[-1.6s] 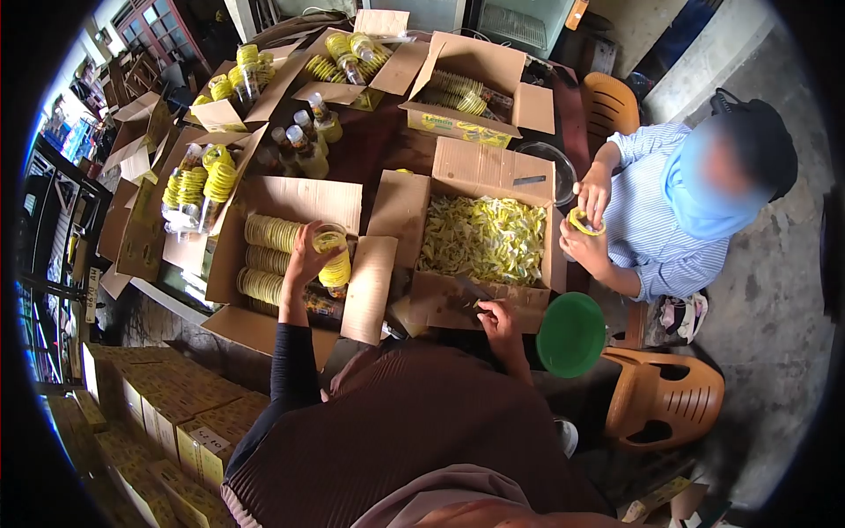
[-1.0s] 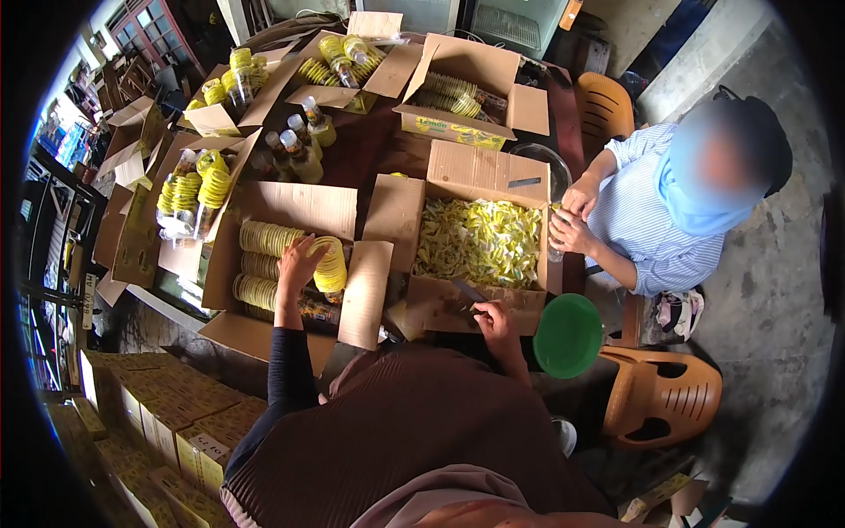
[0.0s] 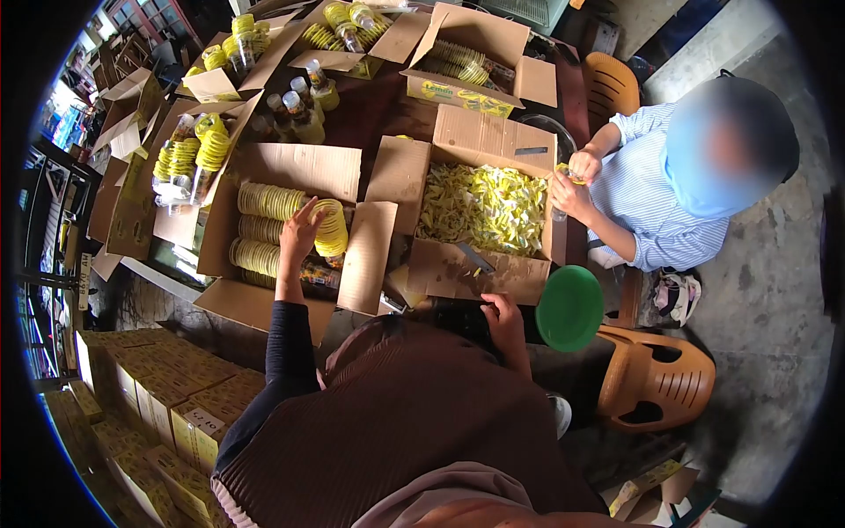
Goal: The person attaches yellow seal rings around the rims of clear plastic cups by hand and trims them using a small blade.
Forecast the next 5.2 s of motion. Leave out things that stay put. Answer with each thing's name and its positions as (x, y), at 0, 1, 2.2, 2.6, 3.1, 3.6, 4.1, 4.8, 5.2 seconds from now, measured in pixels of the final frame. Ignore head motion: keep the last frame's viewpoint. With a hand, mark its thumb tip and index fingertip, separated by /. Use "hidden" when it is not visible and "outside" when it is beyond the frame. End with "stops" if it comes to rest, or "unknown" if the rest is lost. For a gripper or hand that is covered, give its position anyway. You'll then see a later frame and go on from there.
stack of clear cups with wide yellow seal edges: (304, 119) (304, 119) (305, 119) (303, 126) (319, 119) (351, 103) (369, 106) (378, 101) (389, 106)
left hand: (324, 208)/(316, 193) (318, 207)/(313, 194) (308, 114)/(280, 110) (313, 115)/(288, 118) (309, 104)/(307, 115) (332, 92)/(339, 101) (350, 94)/(360, 103) (357, 88)/(373, 100) (365, 87)/(385, 97)
right hand: (485, 304)/(486, 293) (487, 313)/(487, 305) (506, 299)/(506, 292) (508, 294)/(507, 291) (507, 290)/(508, 290) (507, 288)/(507, 288) (510, 291)/(509, 288) (507, 281)/(506, 276) (477, 220)/(476, 205)

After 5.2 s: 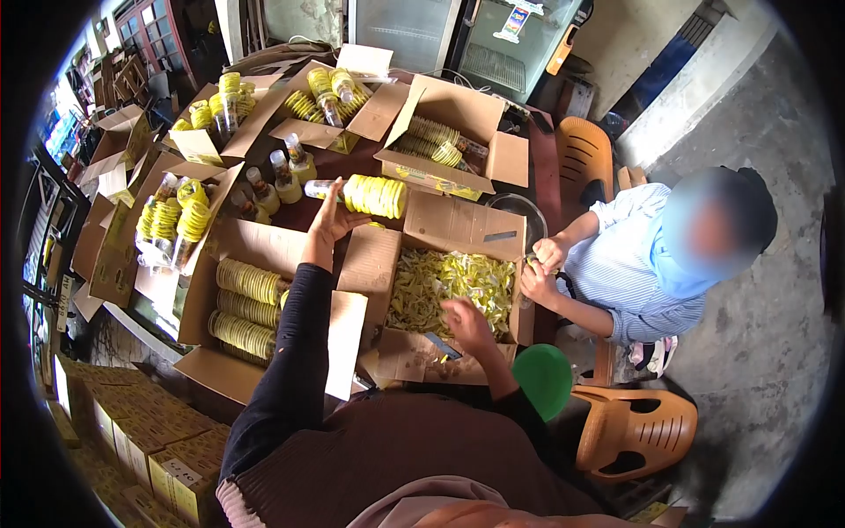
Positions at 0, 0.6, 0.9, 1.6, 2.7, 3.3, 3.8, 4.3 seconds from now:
stack of clear cups with wide yellow seal edges: (362, 195) (374, 195) (382, 197) (382, 189) (396, 211) stops
clear plastic cup with yellow rim: hidden hidden hidden (422, 172) (469, 342) (467, 354) (468, 384) (482, 413)
left hand: (339, 175)/(359, 184) (337, 178)/(359, 204) (385, 212)/(377, 170) (390, 196)/(374, 169) (389, 219)/(393, 186) (426, 325)/(453, 285) (455, 399)/(472, 365) (478, 420)/(490, 395)
right hand: (444, 314)/(443, 299) (384, 210)/(395, 166) (389, 209)/(396, 170) (409, 185)/(436, 152) (462, 353)/(494, 324) (453, 367)/(489, 332) (486, 383)/(500, 359) (517, 404)/(526, 391)

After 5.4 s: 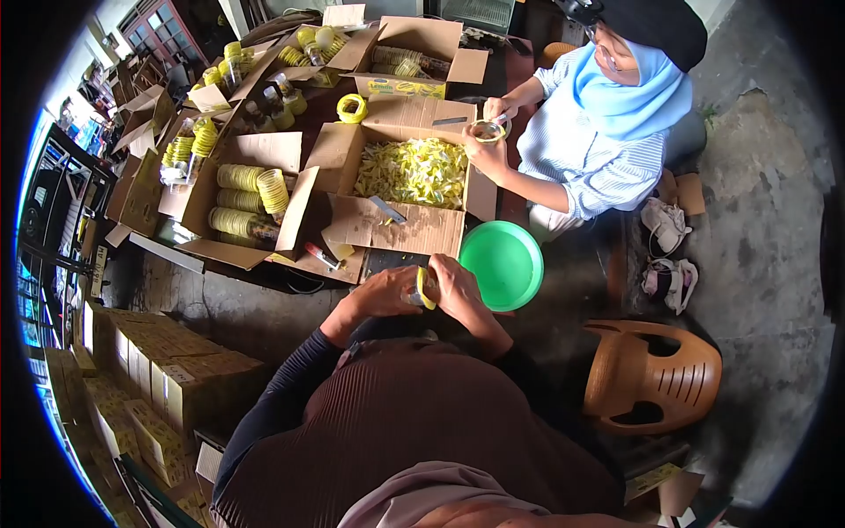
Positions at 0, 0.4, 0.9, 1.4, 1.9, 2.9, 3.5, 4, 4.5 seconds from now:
clear plastic cup with yellow rim: (420, 288) (402, 286) (356, 255) (331, 248) (318, 230) (314, 207) (347, 222) (361, 219) (359, 210)
left hand: (415, 308)/(417, 275) (394, 309)/(405, 280) (350, 273)/(356, 246) (322, 263)/(321, 232) (318, 252)/(318, 214) (329, 220)/(315, 197) (355, 233)/(340, 201) (365, 239)/(359, 205) (356, 236)/(370, 210)
right hand: (424, 280)/(435, 265) (409, 272)/(418, 269) (368, 219)/(368, 231) (423, 199)/(417, 212) (397, 185)/(409, 179) (413, 210)/(411, 203) (347, 214)/(360, 199) (369, 209)/(369, 199) (363, 196)/(372, 199)

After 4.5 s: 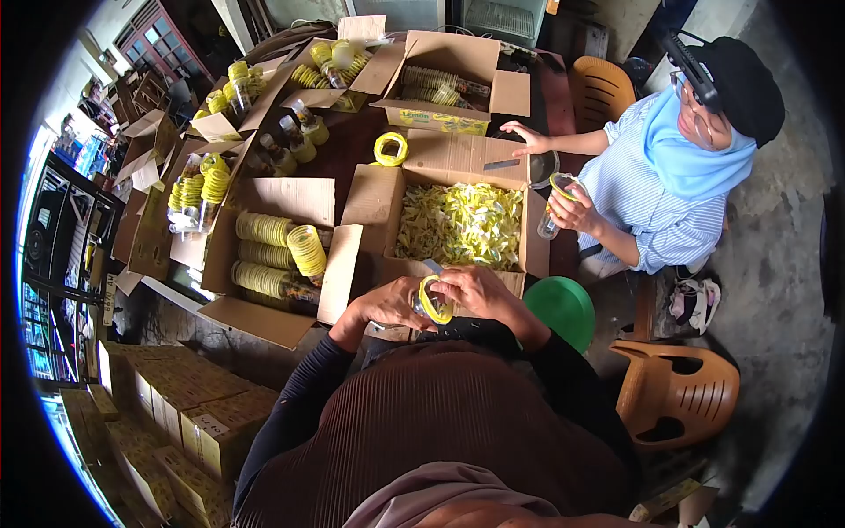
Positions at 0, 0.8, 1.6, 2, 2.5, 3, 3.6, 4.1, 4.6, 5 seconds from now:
clear plastic cup with yellow rim: (430, 300) (439, 290) (418, 275) (425, 282) (423, 290) (428, 293) (427, 283) (426, 294) (436, 285) (445, 288)
left hand: (431, 332)/(441, 297) (437, 302)/(428, 276) (420, 293)/(401, 255) (428, 296)/(419, 260) (435, 317)/(424, 270) (430, 303)/(432, 282) (429, 303)/(426, 266) (425, 328)/(431, 280) (438, 301)/(430, 283) (437, 305)/(430, 277)
right hand: (435, 285)/(443, 284) (443, 249)/(448, 265) (461, 230)/(474, 220) (426, 277)/(438, 259) (425, 276)/(432, 269) (432, 267)/(440, 262) (430, 258)/(442, 262) (423, 273)/(433, 269) (435, 252)/(442, 266) (445, 248)/(457, 264)

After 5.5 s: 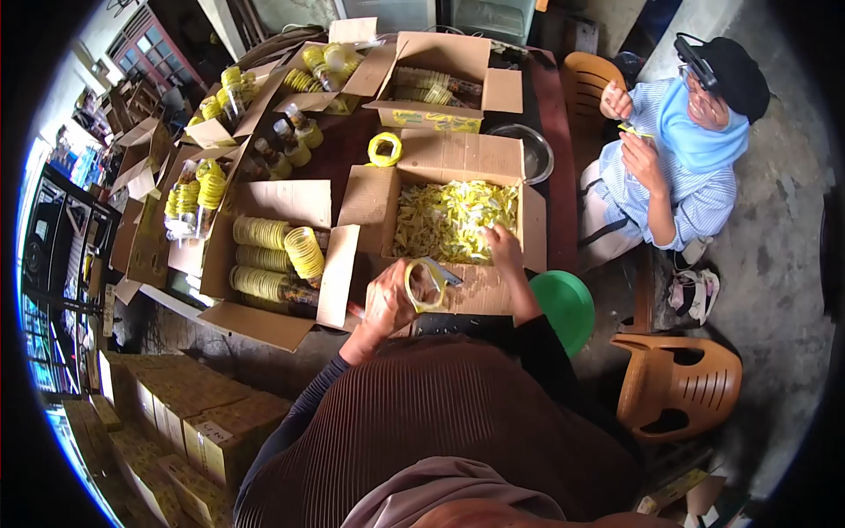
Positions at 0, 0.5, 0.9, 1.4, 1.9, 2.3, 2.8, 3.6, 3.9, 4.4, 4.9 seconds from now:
left hand: (429, 290)/(414, 266) (419, 288)/(400, 258) (430, 297)/(414, 255) (426, 303)/(415, 264) (417, 294)/(401, 262) (416, 297)/(399, 260) (416, 302)/(394, 259) stops
right hand: (483, 225)/(494, 234) (453, 235)/(461, 222) (422, 267)/(434, 256) (481, 251)/(490, 243) (541, 307)/(553, 296) (547, 302)/(552, 310) (545, 300)/(552, 297) (561, 312)/(559, 306) (566, 311)/(569, 307) (619, 345)/(627, 347) (555, 399)/(550, 410)

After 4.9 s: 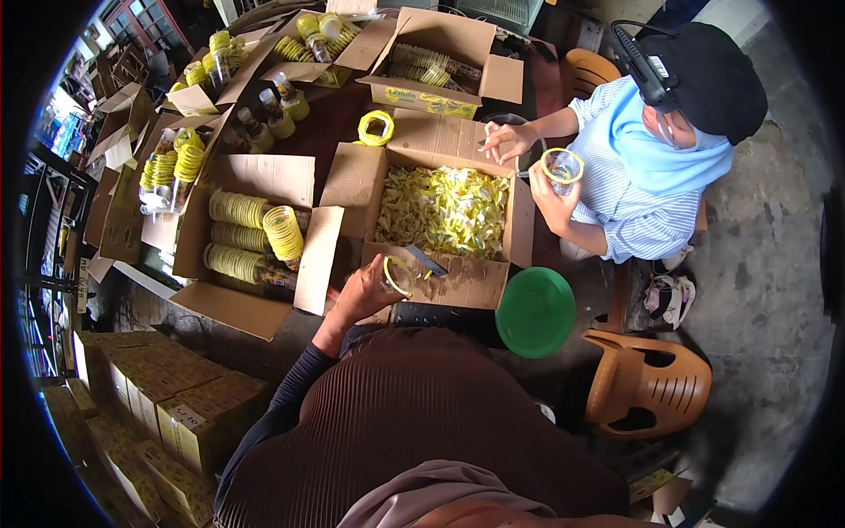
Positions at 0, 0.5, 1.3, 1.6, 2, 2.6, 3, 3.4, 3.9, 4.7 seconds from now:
clear plastic cup with yellow rim: (397, 275) (397, 278) (424, 267) (406, 267) (407, 273) (417, 287) (417, 291) (426, 292) (420, 286) (432, 286)
left hand: (400, 296)/(381, 251) (401, 295)/(383, 250) (422, 288)/(416, 237) (411, 287)/(402, 244) (412, 295)/(401, 246) (416, 308)/(404, 262) (415, 311)/(411, 269) (423, 305)/(417, 269) (416, 303)/(413, 269) (423, 299)/(421, 270)
right hand: (528, 393)/(523, 402) (508, 373)/(502, 381) (475, 247)/(456, 233) (504, 220)/(448, 214) (445, 248)/(441, 246) (420, 272)/(431, 265) (419, 272)/(426, 266) (435, 262)/(438, 264) (423, 263)/(432, 262) (440, 249)/(436, 262)

